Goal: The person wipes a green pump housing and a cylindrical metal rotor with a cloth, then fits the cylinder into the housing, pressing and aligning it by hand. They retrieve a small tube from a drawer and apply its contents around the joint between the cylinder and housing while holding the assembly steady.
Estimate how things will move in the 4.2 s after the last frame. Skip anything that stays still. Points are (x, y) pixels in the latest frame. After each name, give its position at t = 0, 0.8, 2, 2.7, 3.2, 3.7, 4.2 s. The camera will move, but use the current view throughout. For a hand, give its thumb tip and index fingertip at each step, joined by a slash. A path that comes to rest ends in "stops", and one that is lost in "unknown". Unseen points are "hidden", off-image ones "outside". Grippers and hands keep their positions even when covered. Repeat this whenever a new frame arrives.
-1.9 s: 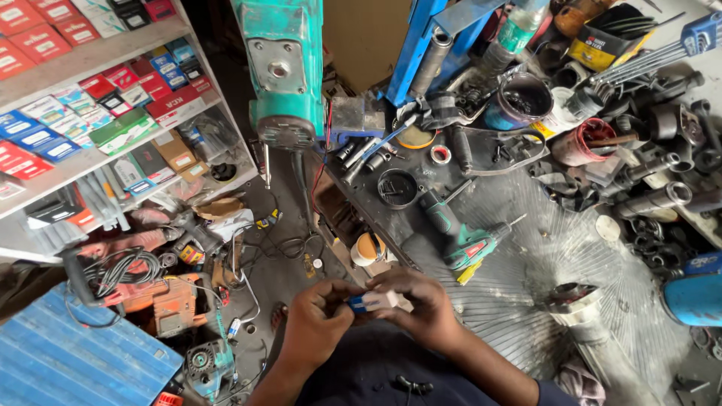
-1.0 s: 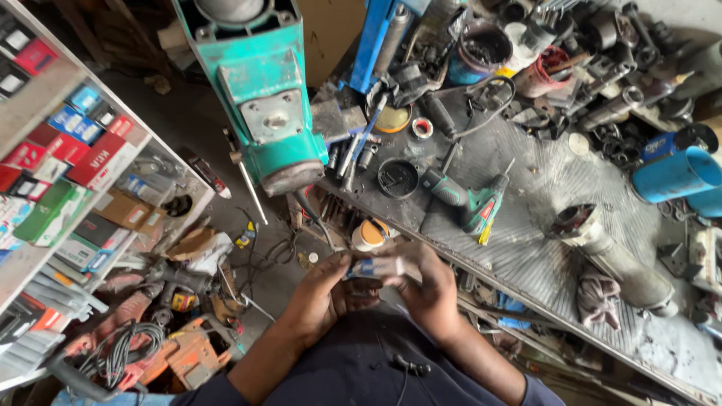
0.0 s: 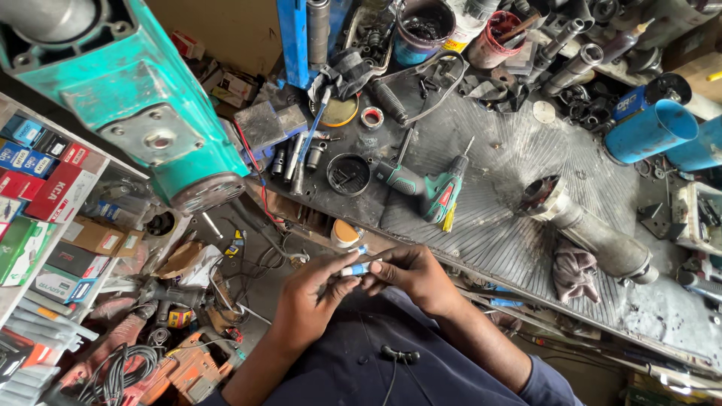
small white tube with blue band: (358, 270) (398, 254) (402, 254) (404, 262) (417, 232) (425, 234) (403, 251)
tiny white tube cap: (344, 272) (389, 258) (392, 258) (396, 263) (388, 244) (386, 224) (385, 204)
left hand: (353, 281)/(355, 258) (391, 264)/(381, 256) (384, 268)/(381, 256) (391, 274)/(388, 272) (385, 254)/(379, 248) (373, 210)/(379, 190) (413, 261)/(400, 243)
right hand: (375, 266)/(366, 273) (412, 254)/(399, 252) (418, 253)/(406, 245) (420, 260)/(412, 250) (430, 231)/(416, 228) (437, 233)/(423, 231) (412, 244)/(400, 247)

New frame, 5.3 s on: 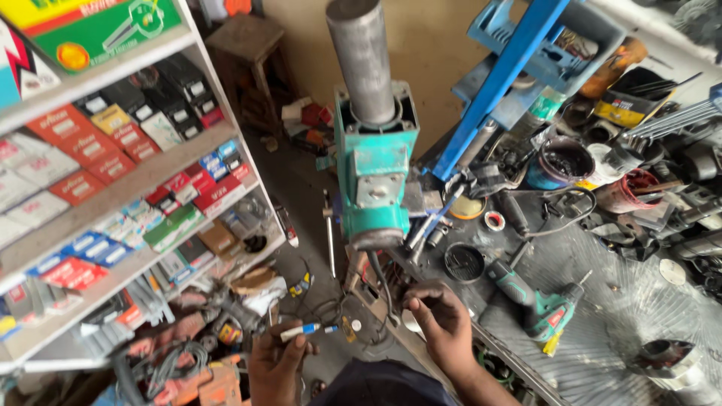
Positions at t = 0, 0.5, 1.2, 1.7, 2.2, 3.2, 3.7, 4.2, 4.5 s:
small white tube with blue band: (300, 330) (312, 269) (304, 124) (394, 86) (394, 84) (348, 101) (337, 109) (336, 106) (337, 102)
left hand: (302, 334)/(297, 319) (314, 271)/(313, 256) (300, 130)/(306, 120) (385, 86)/(398, 84) (387, 91)/(400, 74) (325, 103)/(358, 82) (305, 116)/(339, 87) (309, 109)/(336, 84) (321, 106)/(335, 88)
right hand: (413, 305)/(413, 300) (389, 163)/(425, 114) (388, 125)/(437, 94) (453, 229)/(457, 203) (441, 273)/(444, 243) (336, 226)/(425, 194) (335, 201)/(428, 172) (341, 210)/(440, 171) (342, 206)/(441, 168)

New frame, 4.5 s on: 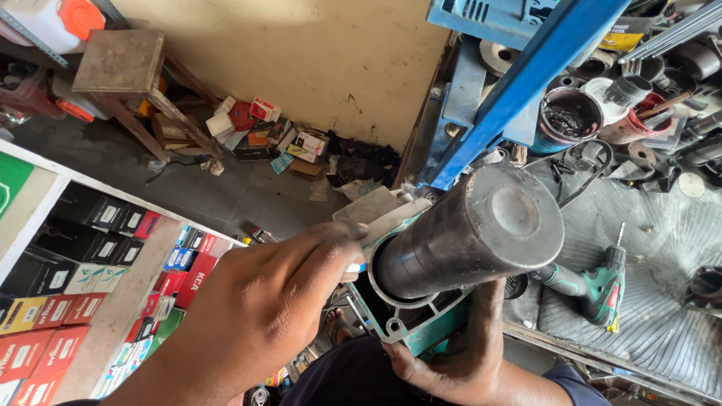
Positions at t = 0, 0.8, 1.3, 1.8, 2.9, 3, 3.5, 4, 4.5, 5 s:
small white tube with blue band: (354, 268) (343, 284) (342, 285) (343, 291) (362, 324) (368, 325) (378, 336) (383, 332) (378, 319) (374, 307)
left hand: (333, 278)/(345, 255) (313, 294)/(335, 264) (311, 298)/(330, 269) (315, 296)/(332, 271) (348, 327)/(350, 309) (350, 336)/(352, 315) (358, 348)/(362, 329) (369, 334)/(368, 317) (374, 326)/(378, 304) (354, 294)/(367, 294)
right hand: (399, 352)/(503, 264) (401, 354)/(499, 268) (397, 356)/(491, 267) (396, 356)/(490, 272) (379, 346)/(480, 272) (378, 351)/(476, 270) (384, 348)/(498, 269) (384, 350)/(496, 275) (382, 345)/(511, 274) (383, 348)/(508, 277)

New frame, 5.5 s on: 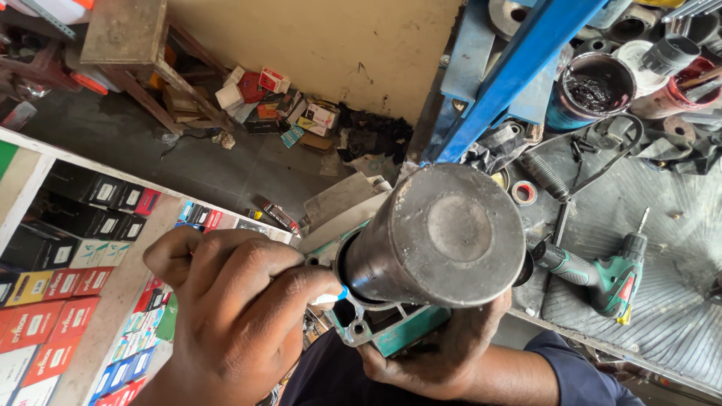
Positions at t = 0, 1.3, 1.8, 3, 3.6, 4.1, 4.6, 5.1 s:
small white tube with blue band: (329, 297) (250, 348) (375, 396) (447, 346) (456, 342) (454, 347) stops
left hand: (305, 279)/(322, 285) (272, 318)/(244, 339) outside/(361, 381) (247, 377)/(322, 244) (227, 386)/(319, 261) (289, 363)/(328, 264) (298, 363)/(331, 276) (275, 368)/(340, 279)
right hand: (368, 345)/(493, 285) (371, 349)/(496, 260) outside/(436, 395) (439, 352)/(440, 330) (443, 342)/(444, 324) (442, 350)/(443, 328) stops

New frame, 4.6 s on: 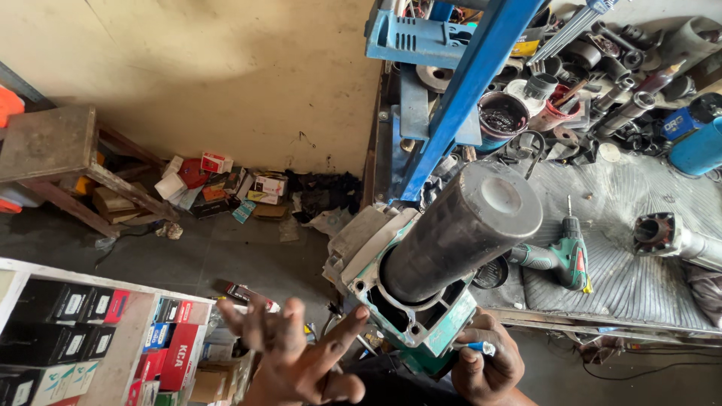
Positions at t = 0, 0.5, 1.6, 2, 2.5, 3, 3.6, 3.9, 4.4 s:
small white tube with blue band: (477, 347) (477, 347) (477, 349) (487, 346) (492, 343) (491, 343) (489, 339) (488, 341) (490, 349)
left hand: (358, 395)/(363, 305) (354, 391)/(376, 303) (396, 386)/(384, 322) (384, 390)/(380, 345) (417, 401)/(413, 362) (440, 401)/(422, 342) (392, 362)/(356, 291) (384, 373)/(360, 293) (363, 354)/(347, 287)
right hand: (468, 351)/(461, 335) (466, 351)/(460, 335) (468, 353)/(460, 337) (482, 355)/(467, 335) (486, 348)/(468, 333) (481, 346)/(466, 335) stops

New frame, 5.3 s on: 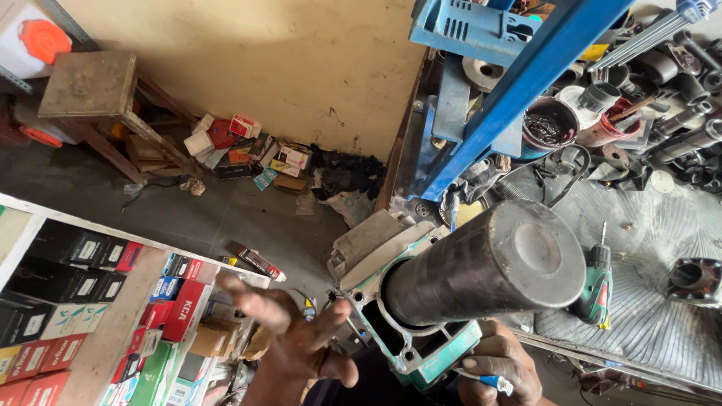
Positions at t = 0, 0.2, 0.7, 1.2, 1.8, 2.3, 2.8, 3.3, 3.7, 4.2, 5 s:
small white tube with blue band: (490, 381) (489, 381) (497, 378) (502, 385) (501, 390) (492, 380) (532, 326) (520, 320) (477, 320) (487, 393) (470, 341)
left hand: (358, 388)/(351, 306) (363, 385)/(367, 301) (275, 310)/(380, 260) (269, 336)/(378, 281) (288, 389)/(370, 282) (329, 385)/(343, 290) outside/(410, 367) outside/(422, 377) outside/(396, 392) outside/(410, 349) (417, 393)/(410, 345)
right hand: (479, 377)/(469, 360) (479, 382)/(469, 361) (488, 388)/(480, 355) (487, 386)/(485, 357) (484, 389)/(487, 364) (487, 388)/(472, 358) (531, 333)/(522, 306) (513, 338)/(515, 318) (471, 324)/(494, 318) (472, 381)/(487, 379) (461, 339)/(486, 346)

